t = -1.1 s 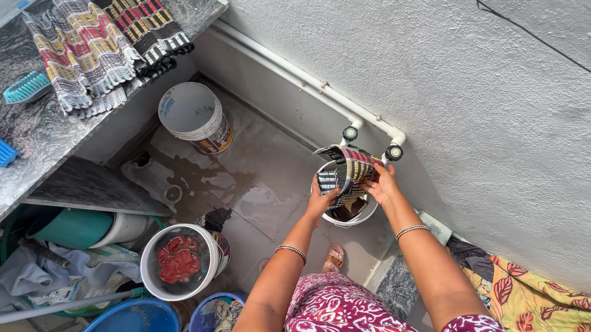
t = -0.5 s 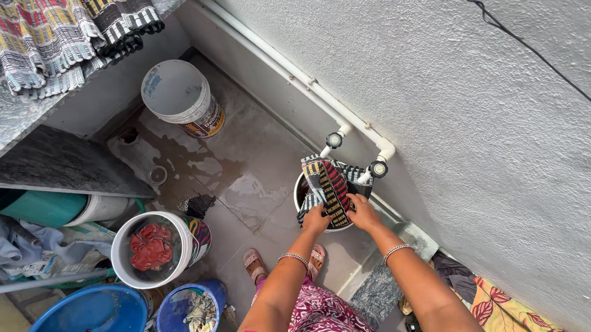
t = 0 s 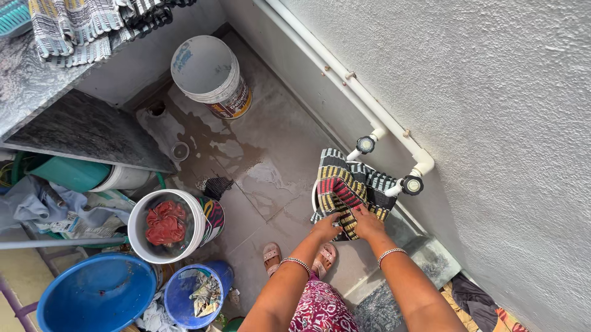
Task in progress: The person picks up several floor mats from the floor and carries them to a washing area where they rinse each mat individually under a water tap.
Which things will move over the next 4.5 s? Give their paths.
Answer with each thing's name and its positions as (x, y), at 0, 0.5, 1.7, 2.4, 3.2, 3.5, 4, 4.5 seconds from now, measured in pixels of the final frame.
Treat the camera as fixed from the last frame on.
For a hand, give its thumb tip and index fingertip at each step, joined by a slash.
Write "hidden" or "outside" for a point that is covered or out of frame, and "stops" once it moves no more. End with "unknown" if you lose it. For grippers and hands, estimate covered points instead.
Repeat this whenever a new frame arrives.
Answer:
black woven mat with red and yellow stripes: (351, 194) (339, 204) (337, 196) (331, 199) (337, 192) (341, 203) (334, 191) (322, 226)
left hand: (342, 232)/(342, 214) (307, 209)/(307, 201) (310, 217)/(296, 204) (306, 216)/(296, 214) (315, 214)/(314, 205) (315, 216)/(316, 208) (320, 215)/(320, 206) (296, 175)/(294, 162)
right hand: (358, 227)/(351, 209) (343, 211)/(345, 198) (339, 203)/(339, 187) (309, 233)/(317, 226) (323, 202)/(320, 186) (328, 215)/(334, 199) (331, 217)/(333, 208) (292, 168)/(286, 156)

